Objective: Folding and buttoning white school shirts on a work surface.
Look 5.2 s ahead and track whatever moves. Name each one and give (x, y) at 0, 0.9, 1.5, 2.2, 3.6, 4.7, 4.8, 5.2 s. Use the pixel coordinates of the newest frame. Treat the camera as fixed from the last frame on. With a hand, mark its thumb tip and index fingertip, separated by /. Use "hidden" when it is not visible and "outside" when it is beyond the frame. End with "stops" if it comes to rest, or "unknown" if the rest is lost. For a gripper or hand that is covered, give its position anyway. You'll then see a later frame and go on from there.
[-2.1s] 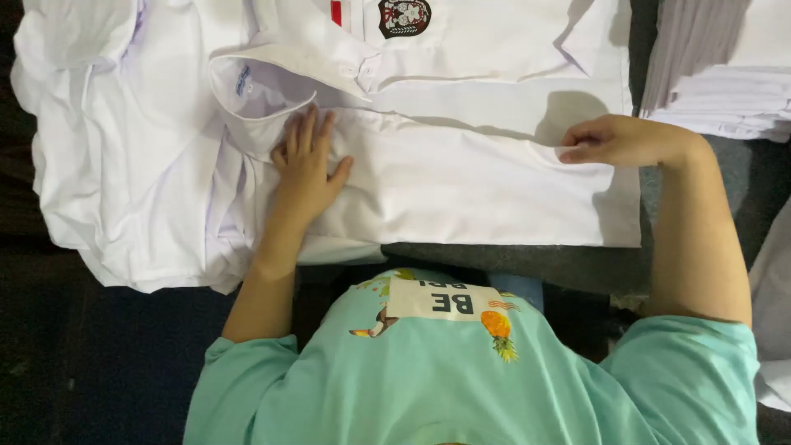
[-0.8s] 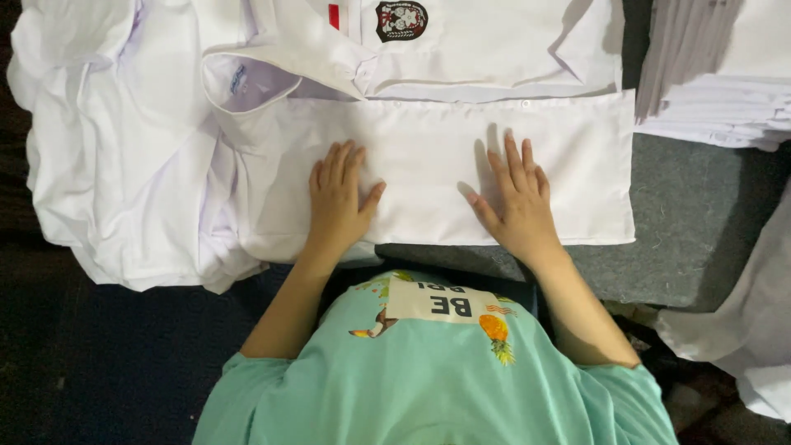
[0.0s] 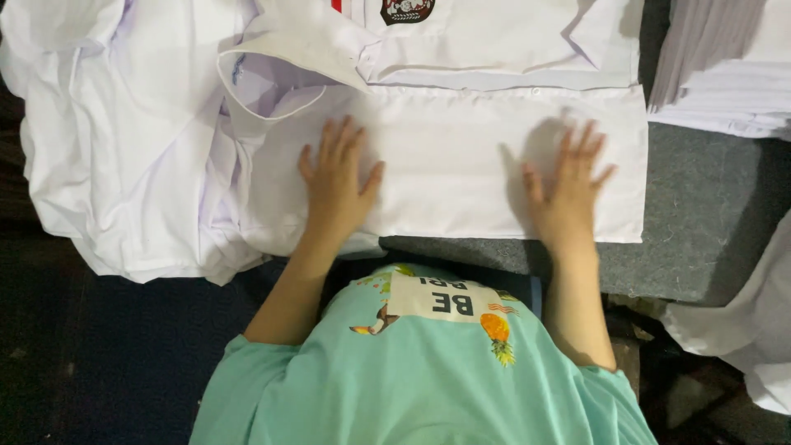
left hand: (381, 168)/(363, 132) (312, 144)/(301, 114) (300, 124)/(302, 98) (306, 127)/(301, 103) (336, 150)/(316, 111) (329, 136)/(307, 105) (336, 136)/(310, 102) (433, 176)/(423, 129)
right hand: (527, 167)/(572, 124) (572, 136)/(609, 98) (330, 130)/(327, 112) (456, 134)/(450, 126) (602, 166)/(641, 147) (562, 120)/(586, 84) (566, 117)/(609, 87) (463, 167)/(469, 124)

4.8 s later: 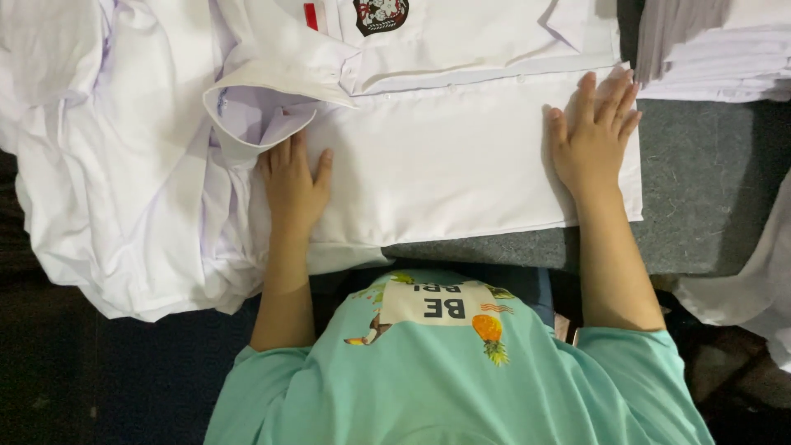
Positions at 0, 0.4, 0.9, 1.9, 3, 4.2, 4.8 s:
white school shirt with crest and flag patches: (426, 94) (425, 97) (424, 96) (425, 95) (413, 97) (403, 94) (400, 92)
left hand: (328, 153)/(298, 124) (429, 181)/(413, 136) (348, 158)/(320, 125) (319, 166)/(290, 136) (254, 80)/(306, 100) (145, 91)/(108, 55) (198, 64)/(160, 24)
right hand: (553, 108)/(593, 73) (458, 169)/(459, 126) (582, 110)/(609, 78) (572, 160)/(599, 126) (547, 141)/(551, 116) (658, 29)/outside (616, 30)/(610, 24)

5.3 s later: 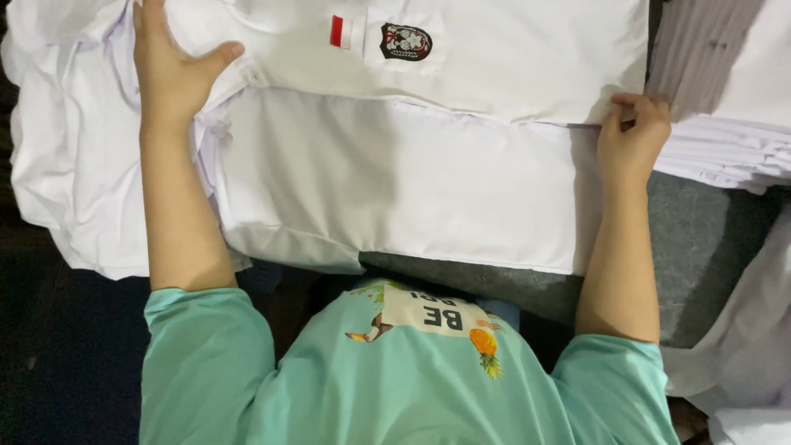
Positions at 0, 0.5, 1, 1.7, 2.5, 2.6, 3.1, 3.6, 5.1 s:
white school shirt with crest and flag patches: (405, 105) (403, 108) (407, 117) (408, 118) (405, 122) (407, 122) (414, 117) stops
left hand: (241, 46)/outside (233, 58)/outside (227, 57)/outside outside (367, 17)/outside (367, 19)/outside (407, 29)/outside (404, 42)/outside (411, 55)/(396, 12)
right hand: (624, 110)/(615, 99) (613, 126)/(606, 113) (604, 134)/(602, 118) outside/(663, 3) outside/(628, 14) outside/(628, 14) (451, 26)/outside (549, 13)/outside (586, 48)/(616, 28)

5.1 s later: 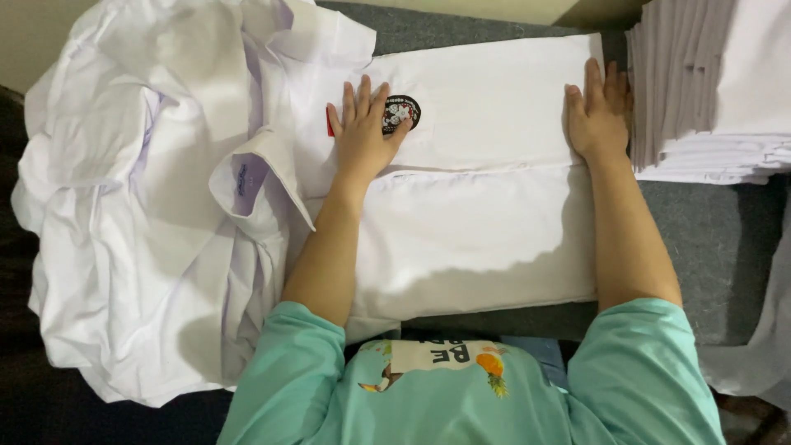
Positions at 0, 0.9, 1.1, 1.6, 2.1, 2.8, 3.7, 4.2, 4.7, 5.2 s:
left hand: (409, 121)/(386, 86) (380, 119)/(364, 96) (355, 108)/(344, 89) (327, 206)/(321, 182) (308, 200)/(314, 177) (297, 195)/(304, 173) (390, 161)/(384, 158) (397, 92)/(394, 98) (377, 27)/outside (404, 127)/(394, 98)
right hand: (573, 85)/(592, 60) (406, 174)/(406, 178) (406, 181)/(406, 181) (411, 184)/(409, 180) (410, 185)/(409, 181) (419, 183)/(417, 185) (426, 170)/(420, 168) (430, 164)/(419, 166) (433, 163)/(419, 165) (434, 158)/(423, 156)

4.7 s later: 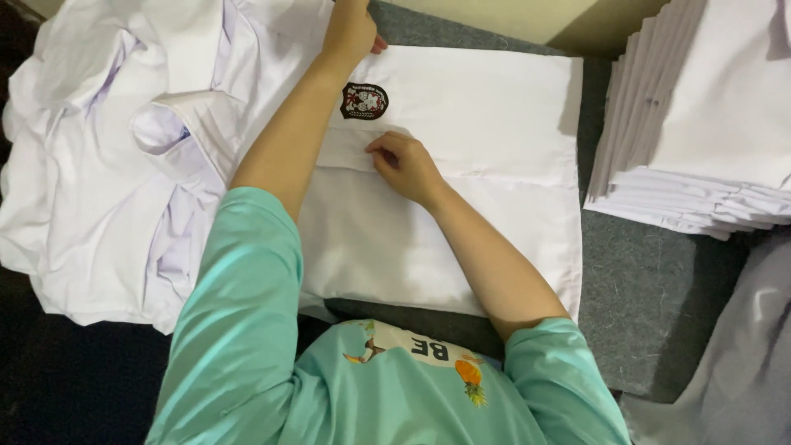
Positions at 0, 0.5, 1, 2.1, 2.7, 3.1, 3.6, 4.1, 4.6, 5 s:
left hand: (358, 18)/outside (367, 118)/(363, 89) (301, 92)/(274, 55) (284, 47)/(270, 25) (366, 117)/(350, 80) (323, 100)/(305, 65) (327, 97)/(311, 67) (344, 102)/(329, 68) (331, 95)/(315, 69) (332, 99)/(318, 70)
right hand: (380, 155)/(367, 154) (382, 151)/(370, 146) (417, 127)/(432, 98) (413, 122)/(426, 94) (413, 125)/(427, 95) (414, 119)/(429, 91) (496, 98)/(528, 82) (390, 100)/(418, 62) (395, 78)/(411, 56) (511, 71)/(545, 49)

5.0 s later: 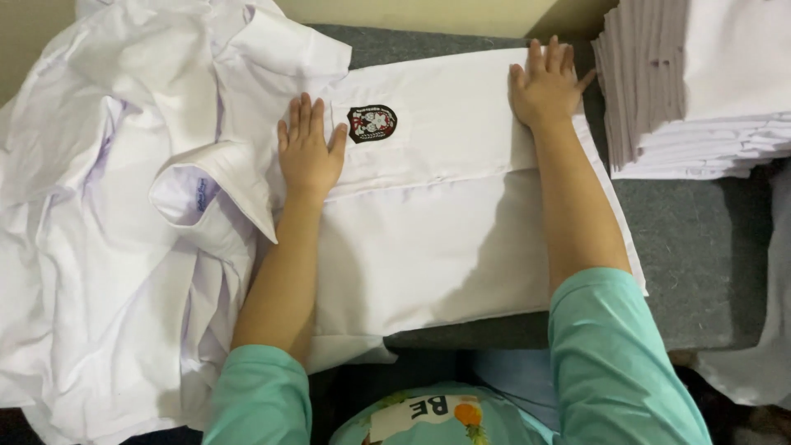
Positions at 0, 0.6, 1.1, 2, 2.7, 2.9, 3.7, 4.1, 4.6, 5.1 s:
white school shirt with crest and flag patches: (405, 185) (408, 187) (403, 186) (403, 185) (402, 183) (405, 193) (392, 186) (389, 184) stops
left hand: (341, 127)/(319, 101) (343, 128)/(319, 101) (341, 127)/(319, 101) (340, 127)/(328, 108) (289, 335)/(263, 313) (282, 342)/(244, 328) (258, 201)/(268, 207) (229, 178)/(258, 181) (249, 170)/(258, 172) (259, 172)/(257, 175)
right hand: (515, 64)/(539, 38) (431, 153)/(438, 117) (515, 160)/(546, 120) (594, 214)/(623, 182) (622, 266)/(632, 256) (616, 262)/(630, 259) (385, 288)/(378, 271) (287, 215)/(282, 208) (275, 203)/(275, 191) (268, 200)/(269, 188)

